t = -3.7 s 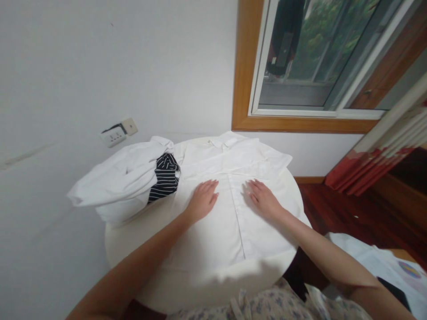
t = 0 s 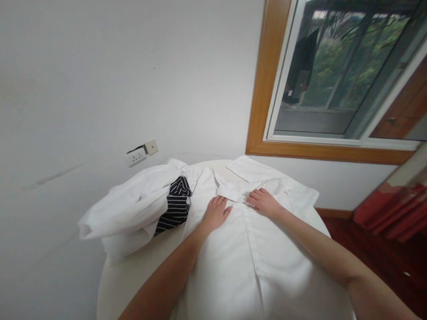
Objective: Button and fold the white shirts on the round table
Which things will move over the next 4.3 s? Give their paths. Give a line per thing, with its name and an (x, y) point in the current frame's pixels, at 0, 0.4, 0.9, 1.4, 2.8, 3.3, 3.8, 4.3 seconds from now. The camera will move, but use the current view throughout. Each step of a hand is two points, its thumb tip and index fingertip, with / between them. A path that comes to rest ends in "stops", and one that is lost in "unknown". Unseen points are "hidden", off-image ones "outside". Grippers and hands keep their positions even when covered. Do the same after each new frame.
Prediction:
white button-up shirt: (250, 240) (249, 242) (249, 242) (249, 244) (252, 256) (254, 259) (251, 253) (251, 251)
left hand: (231, 206)/(230, 201) (213, 188)/(214, 193) (222, 172)/(219, 182) (217, 170)/(218, 170) (200, 194)/(199, 193) (219, 197)/(215, 203) (219, 204)/(212, 194) unknown
right hand: (253, 205)/(249, 202) (257, 211)/(255, 209) (257, 210)/(249, 204) (257, 210)/(249, 203) (264, 217)/(252, 212) (265, 225)/(257, 223) (292, 182)/(298, 181) (288, 178)/(288, 182)

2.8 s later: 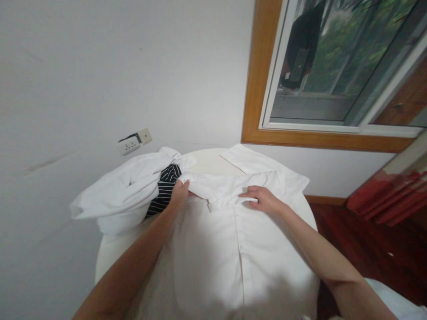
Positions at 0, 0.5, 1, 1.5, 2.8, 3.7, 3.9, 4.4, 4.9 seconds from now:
left hand: (189, 180)/(189, 179) (207, 183)/(204, 188) (210, 190)/(203, 181) unknown
right hand: (250, 202)/(239, 197) (250, 208)/(244, 207) (280, 169)/(287, 167) (278, 165)/(278, 169) (281, 178)/(286, 173) (256, 212)/(246, 205) (249, 201)/(242, 198) (238, 202)/(236, 192) (234, 185)/(235, 177)

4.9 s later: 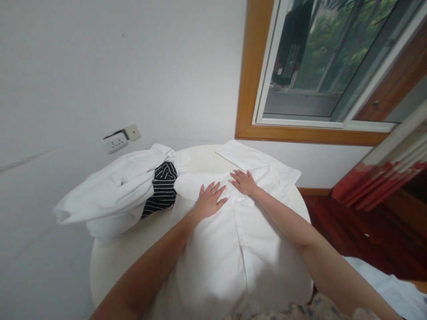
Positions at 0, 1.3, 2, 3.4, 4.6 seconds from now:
white button-up shirt: (237, 229) (238, 230) (239, 229) (238, 234) (240, 238)
left hand: (225, 199)/(226, 187) (207, 203)/(214, 198) (204, 200)/(210, 197) (207, 187)/(209, 178) (219, 209)/(222, 198)
right hand: (231, 182)/(231, 174) (250, 205)/(241, 196) (251, 202)/(244, 198) (226, 189)/(224, 179) (254, 197)/(248, 193)

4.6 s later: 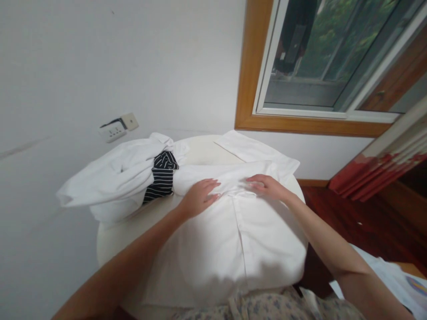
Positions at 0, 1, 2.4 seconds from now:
left hand: (218, 196)/(221, 185) (210, 205)/(220, 201) (224, 221)/(232, 206)
right hand: (252, 185)/(246, 181) (252, 199)/(244, 200) (245, 220)/(236, 202)

